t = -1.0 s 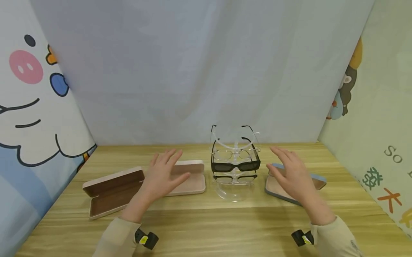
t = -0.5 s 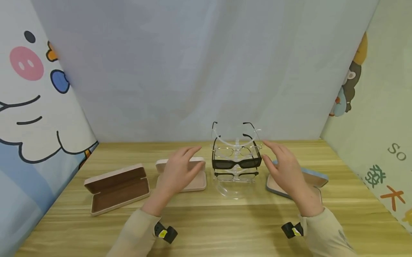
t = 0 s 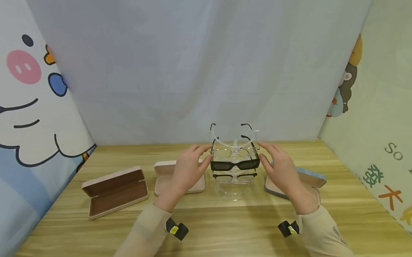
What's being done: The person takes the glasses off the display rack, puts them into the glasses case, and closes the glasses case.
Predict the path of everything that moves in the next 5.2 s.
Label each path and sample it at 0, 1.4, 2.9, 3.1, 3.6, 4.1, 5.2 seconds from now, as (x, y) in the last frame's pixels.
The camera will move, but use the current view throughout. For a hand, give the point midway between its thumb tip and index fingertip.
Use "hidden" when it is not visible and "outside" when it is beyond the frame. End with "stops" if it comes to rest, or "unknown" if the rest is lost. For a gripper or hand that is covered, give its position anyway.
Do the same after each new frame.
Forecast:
thin silver wire-frame glasses: (234, 151) (234, 144) (258, 152) (263, 155) (278, 165) (288, 173) (295, 185)
left hand: (210, 149) (208, 142) (231, 147) (237, 148) (249, 155) (258, 164) (271, 177)
right hand: (252, 147) (252, 142) (277, 151) (284, 155) (295, 166) (305, 174) (309, 183)

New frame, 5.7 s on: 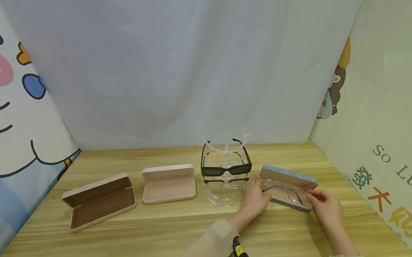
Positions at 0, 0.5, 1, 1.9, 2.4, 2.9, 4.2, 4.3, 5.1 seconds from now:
left hand: (260, 184) (260, 185) (260, 178) (264, 178) (266, 174) (261, 173) (246, 192) (243, 191) (197, 170)
right hand: (299, 190) (298, 190) (302, 187) (303, 180) (303, 184) (301, 187) (289, 179) (285, 177) (249, 164)

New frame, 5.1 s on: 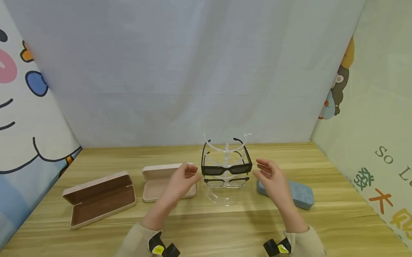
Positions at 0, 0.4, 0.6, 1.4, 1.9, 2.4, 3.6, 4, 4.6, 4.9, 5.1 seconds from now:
black sunglasses: (227, 169) (227, 169) (227, 169) (228, 171) (231, 166) (232, 170) (231, 174) (230, 174) (226, 170) (217, 169) (208, 171)
left hand: (197, 169) (201, 165) (202, 165) (199, 160) (197, 161) (196, 162) (200, 172) (199, 171) (196, 164) (188, 161) (180, 164)
right hand: (249, 163) (243, 164) (243, 165) (248, 164) (256, 159) (261, 161) (260, 159) (257, 160) (253, 164) (243, 164) (233, 166)

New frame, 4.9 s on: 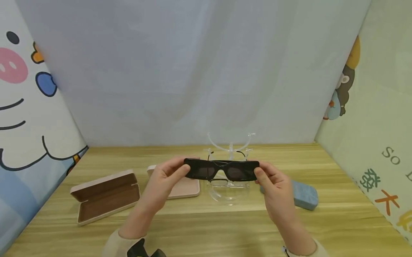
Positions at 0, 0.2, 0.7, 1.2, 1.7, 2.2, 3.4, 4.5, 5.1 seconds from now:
black sunglasses: (221, 168) (213, 170) (186, 174) (173, 173) (170, 176) (174, 181) (173, 185) stops
white glasses case with pale pink lining: (182, 186) (182, 186) (182, 186) (182, 186) (182, 186) (182, 186) (182, 186) (171, 183) (170, 184)
left hand: (193, 160) (184, 163) (161, 166) (151, 168) (146, 174) (152, 179) (152, 173) stops
right hand: (247, 163) (237, 165) (212, 170) (198, 170) (192, 176) (188, 185) (192, 175) (190, 176) (190, 178)

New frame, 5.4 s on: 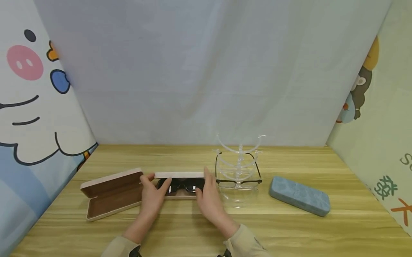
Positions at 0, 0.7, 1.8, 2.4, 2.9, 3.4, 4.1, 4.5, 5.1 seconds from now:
black half-rim glasses: (239, 183) (239, 183) (239, 183) (239, 183) (238, 183) (237, 183) (239, 180) (241, 177) (244, 173)
left hand: (161, 173) (162, 176) (177, 178) (205, 175) (217, 175) (216, 174) (215, 171) (215, 168) (214, 165)
right hand: (199, 175) (199, 179) (207, 185) (241, 178) (252, 171) (253, 173) (254, 171) (257, 170) (263, 168)

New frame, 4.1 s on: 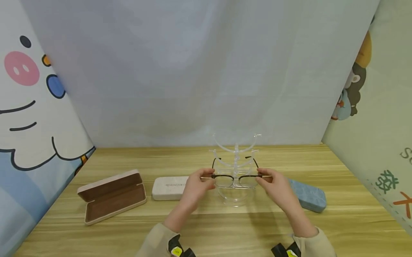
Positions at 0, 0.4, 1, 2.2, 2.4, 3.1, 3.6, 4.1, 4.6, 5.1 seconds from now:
black half-rim glasses: (236, 179) (237, 177) (240, 173) (240, 170) (239, 170) (236, 169) (229, 170) (224, 172) (196, 181) (170, 186)
left hand: (212, 172) (212, 169) (210, 166) (208, 161) (208, 161) (206, 162) (203, 156) (198, 162) (171, 174) (146, 181)
right hand: (251, 170) (253, 169) (259, 167) (264, 163) (264, 162) (260, 165) (254, 171) (246, 170) (216, 176) (192, 178)

